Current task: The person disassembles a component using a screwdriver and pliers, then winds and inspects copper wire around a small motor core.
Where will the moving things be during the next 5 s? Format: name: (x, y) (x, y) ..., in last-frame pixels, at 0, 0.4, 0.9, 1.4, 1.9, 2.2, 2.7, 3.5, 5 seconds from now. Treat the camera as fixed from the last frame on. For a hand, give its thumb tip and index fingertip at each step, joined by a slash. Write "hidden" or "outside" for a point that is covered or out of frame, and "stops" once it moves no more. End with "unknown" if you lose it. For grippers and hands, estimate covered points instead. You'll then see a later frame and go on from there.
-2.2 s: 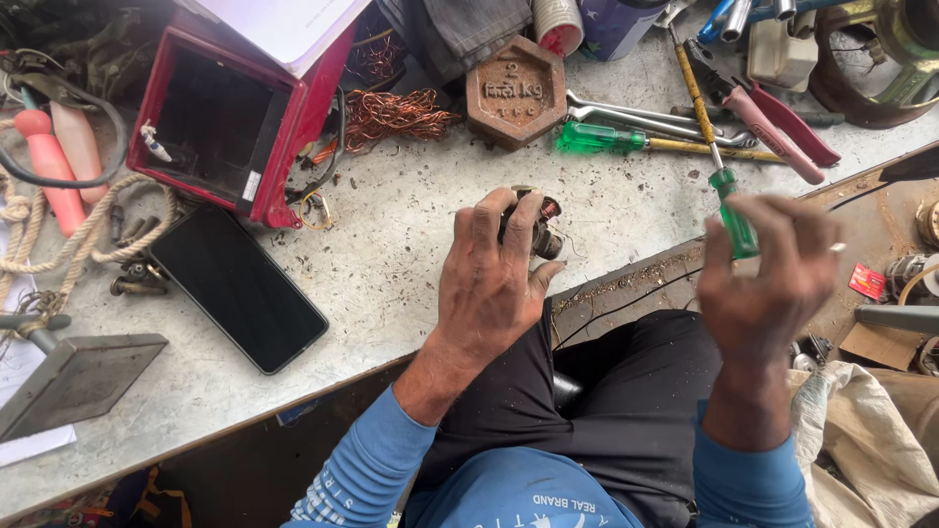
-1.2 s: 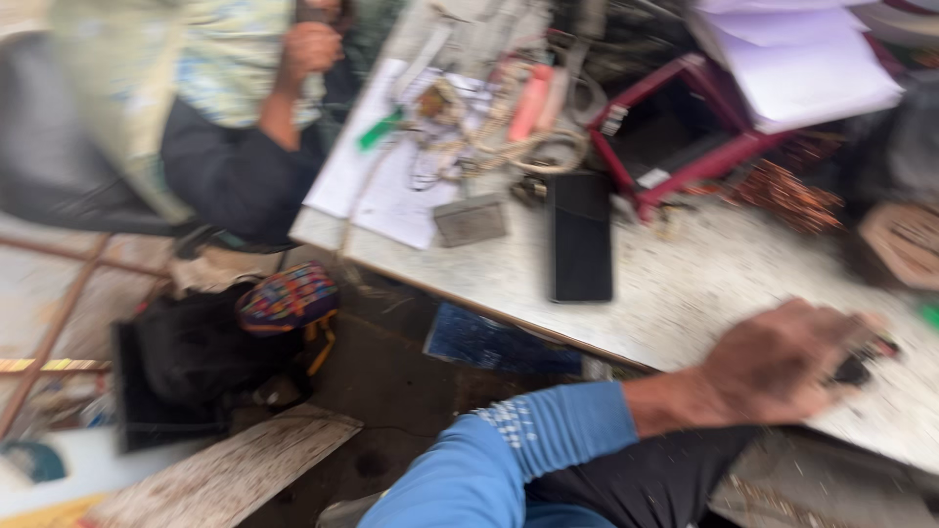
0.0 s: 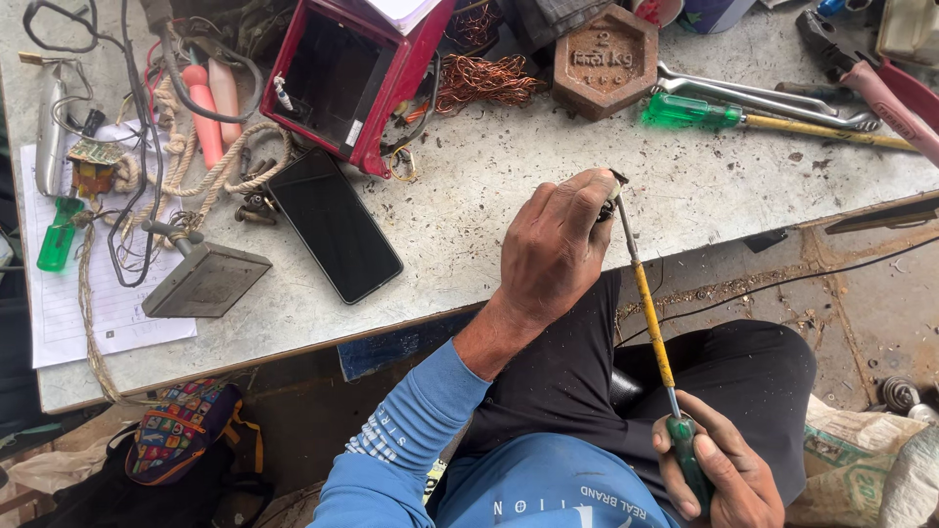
small metal motor core with copper winding: (606, 202) (609, 200) (600, 203) (597, 200) (593, 198) (593, 197) (594, 203) (602, 193) (578, 189)
screwdriver with green handle and yellow shaft: (659, 349) (639, 357) (624, 352) (631, 350) (616, 342) (609, 334) (670, 295) (683, 148) (698, 158)
left hand: (611, 212)/(610, 181) (613, 206)/(608, 180) (609, 210)/(597, 169) (606, 209)/(595, 167) (605, 206)/(588, 167) (611, 203)/(587, 172) (619, 215)/(581, 167) (603, 215)/(617, 153) (614, 214)/(584, 138)
right hand: (709, 442)/(681, 399) (672, 456)/(654, 408) (642, 443)/(634, 399) (662, 444)/(641, 398) (635, 439)/(625, 395) (620, 437)/(618, 392) (653, 385)/(663, 344) (738, 174)/(741, 161) (624, 191)/(634, 181)

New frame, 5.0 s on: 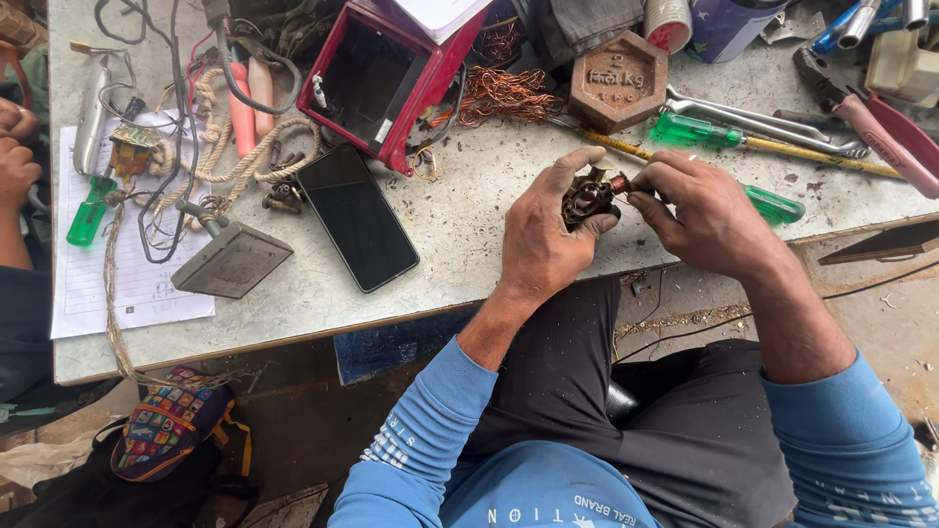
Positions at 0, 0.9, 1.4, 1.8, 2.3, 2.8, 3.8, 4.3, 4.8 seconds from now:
small metal motor core with copper winding: (590, 199) (549, 192) (544, 200) (545, 193) (554, 191) (648, 143) (659, 188) stops
pliers with pink and red handles: (863, 116) (863, 116) (863, 116) (863, 116) (877, 108) outside (720, 281) (728, 285) (729, 288)
left hand: (623, 223)/(598, 151) (571, 200)/(545, 138) (523, 181)/(551, 173) (552, 199)/(541, 152) (573, 202)/(551, 147) (684, 179)/(667, 88) (677, 214)/(677, 142) (683, 231)/(688, 143) (680, 242)/(694, 147)
right hand: (632, 204)/(642, 195) (555, 254)/(574, 223) (712, 192)/(728, 180) (780, 174)/(785, 161) (853, 133)/(919, 123) outside/(918, 126) (698, 327)/(672, 298) (727, 340)/(691, 318) (729, 341)/(693, 336)

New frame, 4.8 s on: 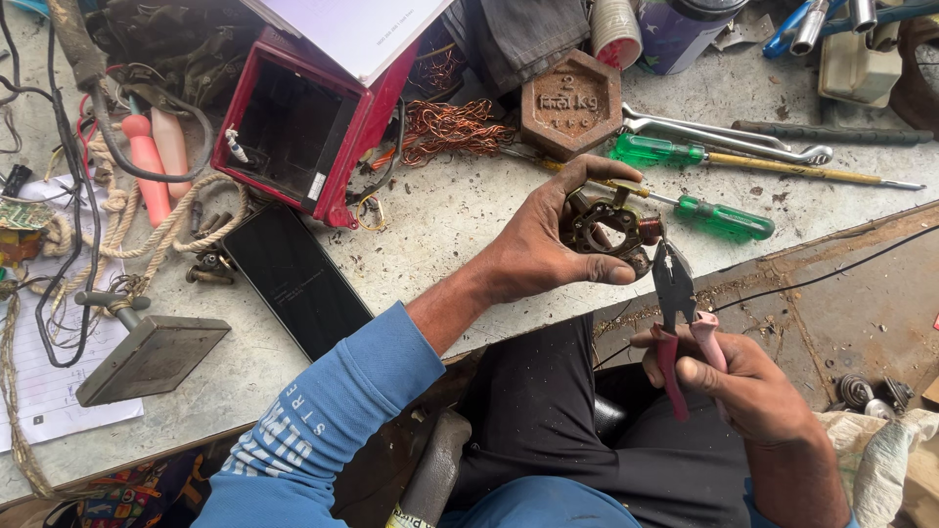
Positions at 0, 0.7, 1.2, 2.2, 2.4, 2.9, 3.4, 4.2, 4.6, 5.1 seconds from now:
small metal motor core with copper winding: (607, 232) (595, 235) (589, 223) (615, 223) (634, 212) (626, 209) (629, 224) (641, 232) (644, 242) (635, 279)
pliers with pink and red handles: (682, 323) (662, 304) (673, 307) (692, 314) (708, 307) (717, 313) (729, 302) (746, 293) (755, 302) (716, 342)
left hand: (630, 286)/(637, 179) (613, 205)/(612, 195) (612, 206)/(600, 183) (629, 211)/(618, 152) (655, 320)/(645, 161) (646, 241)/(655, 182) (647, 263)/(643, 217) (652, 269)/(653, 216) (658, 293)/(653, 233) (633, 291)/(646, 266)
right hand: (686, 365)/(651, 356) (634, 330)/(641, 317) (658, 327)/(664, 310) (676, 362)/(657, 350) (698, 351)/(666, 342) (716, 373)/(678, 354) (718, 341)/(704, 314) (760, 304)/(763, 261) (743, 313)/(777, 289) (694, 372)/(688, 372)

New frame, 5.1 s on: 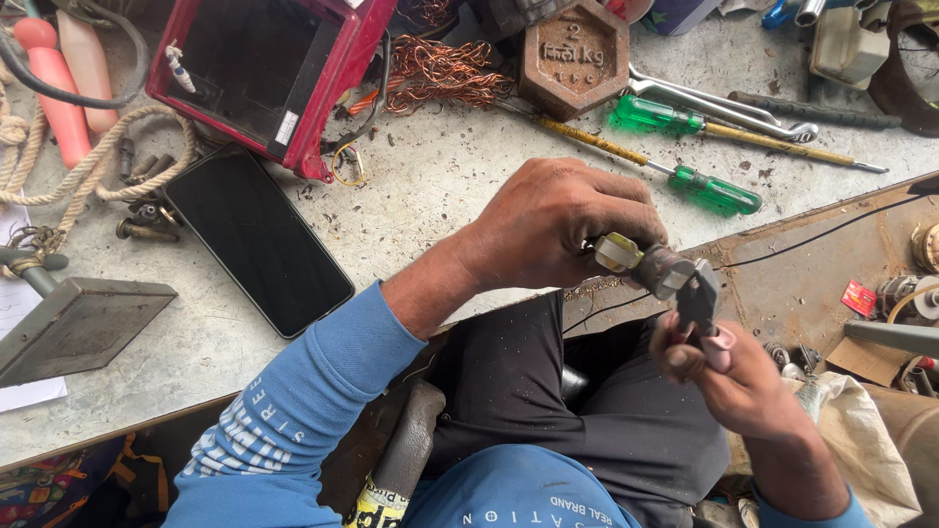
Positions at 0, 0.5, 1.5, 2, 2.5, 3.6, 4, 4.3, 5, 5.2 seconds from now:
small metal motor core with copper winding: (640, 261) (639, 272) (598, 228) (602, 207) (607, 233) (588, 240) (571, 212) (554, 182) (546, 171) (555, 167)
pliers with pink and red handles: (701, 326) (666, 355) (662, 322) (648, 317) (645, 345) (613, 372) (617, 343) (588, 349) (586, 398) (669, 402)
left hand: (634, 273)/(655, 248) (625, 291)/(647, 261) (668, 242)/(644, 190) (666, 236)/(623, 173) (658, 283)/(652, 208) (632, 244)/(631, 209) (622, 239)/(616, 190) (583, 169)/(591, 137) (594, 159)/(573, 117) (611, 171)/(582, 138)
right hand: (670, 353)/(662, 351) (660, 396)/(635, 391) (668, 337)/(658, 312) (647, 347)/(632, 343) (646, 385)/(627, 373) (610, 401)/(607, 448) (631, 381)/(596, 391) (579, 378)/(558, 369) (574, 434)/(555, 426) (656, 418)/(636, 406)

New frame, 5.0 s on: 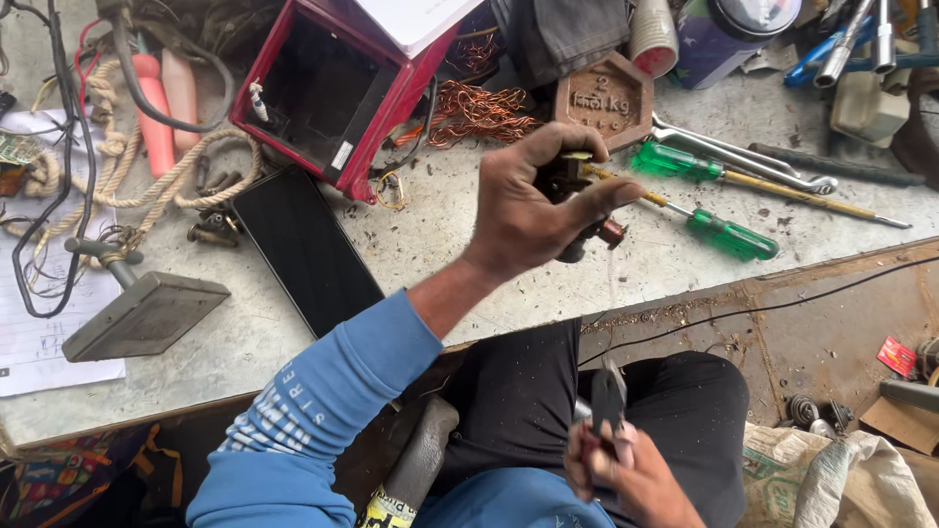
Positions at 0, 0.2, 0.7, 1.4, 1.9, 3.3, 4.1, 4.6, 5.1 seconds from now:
small metal motor core with copper winding: (581, 205) (589, 203) (560, 176) (555, 159) (570, 168) (594, 175) (583, 189) (602, 231) (610, 232)
pliers with pink and red handles: (609, 425) (693, 436) (626, 418) (791, 182) (807, 189) stops
left hand: (625, 197)/(608, 159) (641, 208)/(615, 178) (578, 143)/(576, 121) (580, 121)/(562, 118) (615, 150)/(584, 130) (628, 168)/(597, 137) (622, 193)/(582, 161) (634, 238)/(609, 193) (645, 258)/(621, 211)
right hand: (595, 461)/(577, 453) (679, 452)/(660, 439) (616, 452)/(597, 440) (757, 210)/(825, 171) (614, 243)/(606, 220) (629, 218)/(644, 196) (713, 237)/(711, 233) (707, 216)/(705, 200) (721, 234)/(717, 233)

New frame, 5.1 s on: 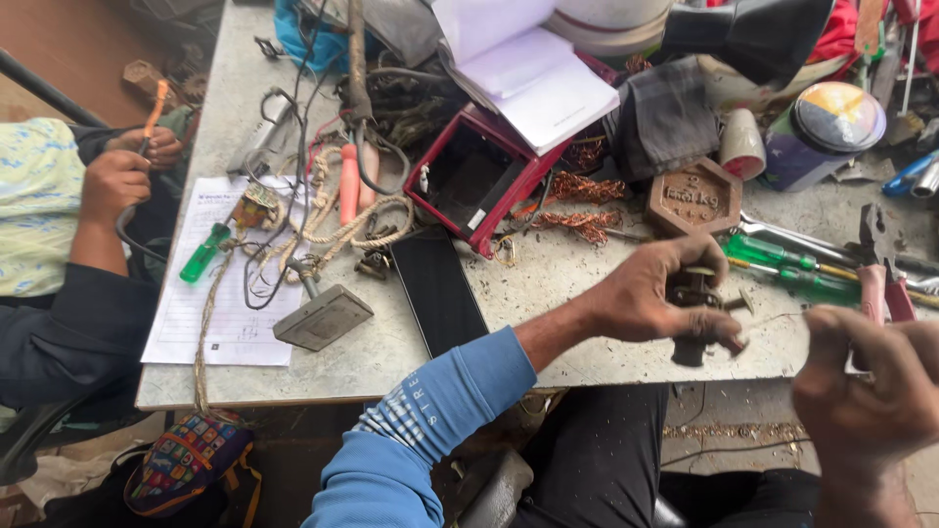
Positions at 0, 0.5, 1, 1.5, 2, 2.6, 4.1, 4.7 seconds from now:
small metal motor core with copper winding: (700, 311) (703, 320) (706, 333) (704, 338) (697, 341) (705, 333) (699, 332) (689, 321)
left hand: (732, 336)/(710, 295) (734, 345)/(709, 297) (742, 357)/(711, 307) (740, 369)/(712, 317) (734, 370)/(709, 318) (737, 336)/(710, 302) (731, 346)/(702, 301) (721, 334)/(691, 296)
right hand: (816, 329)/(810, 326) (926, 377)/(906, 368) (758, 403)/(785, 366) (778, 370)/(791, 384) (863, 401)/(876, 412) (733, 410)/(755, 373) (715, 383)/(721, 376) (808, 413)/(817, 421)

